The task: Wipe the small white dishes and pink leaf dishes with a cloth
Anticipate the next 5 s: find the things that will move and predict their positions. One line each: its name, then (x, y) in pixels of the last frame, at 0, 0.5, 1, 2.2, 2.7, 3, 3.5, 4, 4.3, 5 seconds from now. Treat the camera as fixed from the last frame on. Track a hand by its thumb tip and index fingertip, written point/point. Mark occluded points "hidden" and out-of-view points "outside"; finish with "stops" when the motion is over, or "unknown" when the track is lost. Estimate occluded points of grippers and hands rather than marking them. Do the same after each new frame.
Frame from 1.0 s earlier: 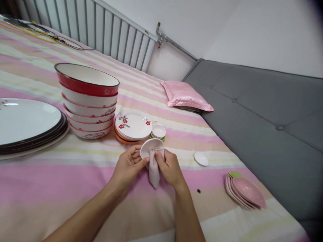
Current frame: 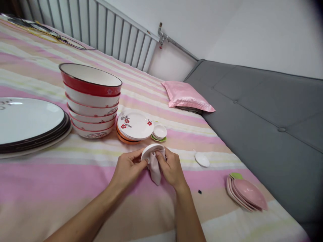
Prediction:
small white dish: (152, 153) (151, 155) (149, 159) (151, 157) (151, 162) (150, 165) (155, 155) (155, 156) (152, 161) (158, 154)
left hand: (149, 161)/(155, 149) (146, 162)/(154, 151) (142, 162)/(150, 163) (147, 163)/(148, 172) (146, 167)/(144, 175) (146, 168)/(141, 175) (154, 164)/(155, 151) (151, 162)/(153, 143) (146, 164)/(156, 148) (154, 167)/(154, 144)
right hand: (158, 151)/(155, 155) (157, 152)/(155, 157) (155, 154)/(154, 159) (157, 152)/(156, 158) (156, 154)/(155, 160) (156, 155)/(154, 160) (161, 149)/(158, 153) (161, 149)/(156, 153) (157, 153)/(154, 159) (163, 147)/(158, 149)

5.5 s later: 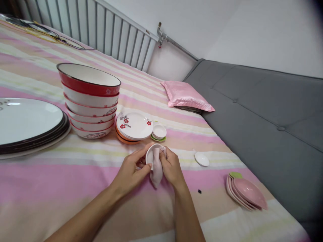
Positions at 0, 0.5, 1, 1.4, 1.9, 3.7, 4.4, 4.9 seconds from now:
small white dish: (155, 155) (149, 165) (147, 170) (145, 174) (157, 154) (155, 161) (155, 154) (156, 153)
pale pink cloth: (156, 168) (155, 174) (154, 178) (152, 180) (158, 167) (158, 176) (170, 156) (160, 155)
left hand: (150, 164)/(153, 143) (144, 166)/(157, 152) (147, 162)/(156, 151) (146, 159)/(154, 151) (154, 164)/(154, 144) (159, 169)/(157, 150) (155, 158)/(156, 145) (157, 162)/(156, 144)
right hand: (159, 149)/(156, 153) (154, 155)/(150, 160) (150, 159)/(148, 164) (148, 162)/(148, 168) (161, 148)/(156, 150) (158, 152)/(154, 158) (180, 145)/(183, 141) (162, 151)/(163, 161)

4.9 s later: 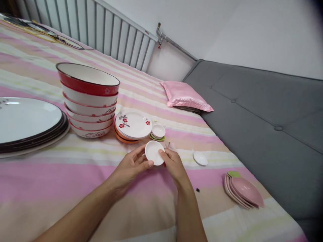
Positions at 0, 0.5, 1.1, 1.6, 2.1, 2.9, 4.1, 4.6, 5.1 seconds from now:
small white dish: (155, 153) (165, 145) (160, 129) (159, 133) stops
small white dish: (200, 158) (200, 158) (200, 158) (200, 158) (205, 162) (118, 231) (104, 202) stops
left hand: (155, 161)/(154, 143) (148, 166)/(147, 154) (145, 169)/(145, 157) (146, 169)/(146, 156) (151, 167)/(149, 155) outside unknown
right hand: (160, 150)/(161, 161) (170, 147)/(168, 155) (164, 131)/(161, 137) (179, 142)/(180, 144) (202, 163)/(199, 161) outside (128, 213)/(137, 202) (139, 211)/(146, 198) (138, 214)/(144, 198)

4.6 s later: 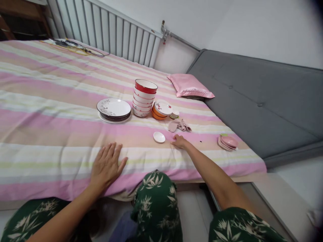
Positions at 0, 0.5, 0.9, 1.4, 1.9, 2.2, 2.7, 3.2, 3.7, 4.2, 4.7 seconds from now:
pale pink cloth: (179, 126) (179, 126) (175, 126) (170, 122) (167, 127) (168, 124) (165, 128) (167, 130) (174, 130) (165, 127) (168, 134)
small white dish: (159, 137) (159, 137) (159, 137) (160, 131) (162, 127) (162, 128) (162, 129) stops
left hand: (126, 158)/(122, 144) (135, 141)/(129, 143) (162, 132)/(158, 135) (160, 127)/(159, 127) (162, 127)/(164, 125) (163, 123)/(165, 123) (159, 118)/(167, 125) (159, 119)/(165, 124) (159, 119)/(165, 124) (160, 118)/(166, 125) (162, 119)/(168, 126)
right hand: (173, 141)/(175, 138) (174, 140)/(175, 136) (176, 126)/(171, 124) (171, 118)/(168, 118) (165, 122)/(164, 122) (167, 119)/(169, 120) (164, 122)/(167, 119) (165, 128)/(167, 124) (171, 121)/(173, 123) (167, 127)/(169, 127) (163, 124)/(164, 124)

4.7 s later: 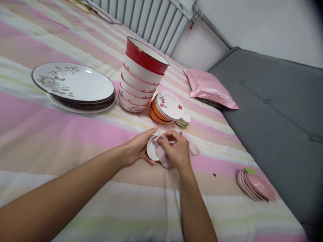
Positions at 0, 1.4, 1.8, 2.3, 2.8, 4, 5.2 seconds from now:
small white dish: (155, 148) (158, 133) (159, 135) (159, 142) (158, 142) (160, 138) (159, 137)
left hand: (160, 127)/(168, 143) (159, 144)/(166, 127) (160, 145)/(167, 128) (155, 148)/(169, 140) (154, 145)/(160, 137) (158, 141)/(161, 142) (154, 139)/(161, 140)
right hand: (159, 139)/(161, 137) (160, 139)/(166, 143) (163, 137)/(166, 141) (165, 138)/(165, 138) (166, 138)/(165, 136) (166, 135)/(166, 134) (167, 134)/(165, 131)

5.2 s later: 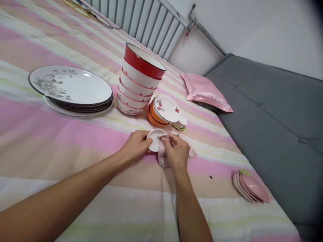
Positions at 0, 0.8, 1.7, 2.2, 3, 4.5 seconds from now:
small white dish: (156, 140) (150, 149) (160, 137) (158, 137) (152, 147) (154, 145)
left hand: (152, 143)/(158, 143) (149, 142)/(151, 144) (160, 138)/(164, 130) (157, 137)/(164, 130) (149, 141)/(154, 147) (155, 138)/(158, 137)
right hand: (165, 137)/(162, 134) (157, 142)/(152, 137) (166, 134)/(167, 137) (166, 136)/(163, 142) (160, 141)/(159, 144) (160, 139)/(158, 141)

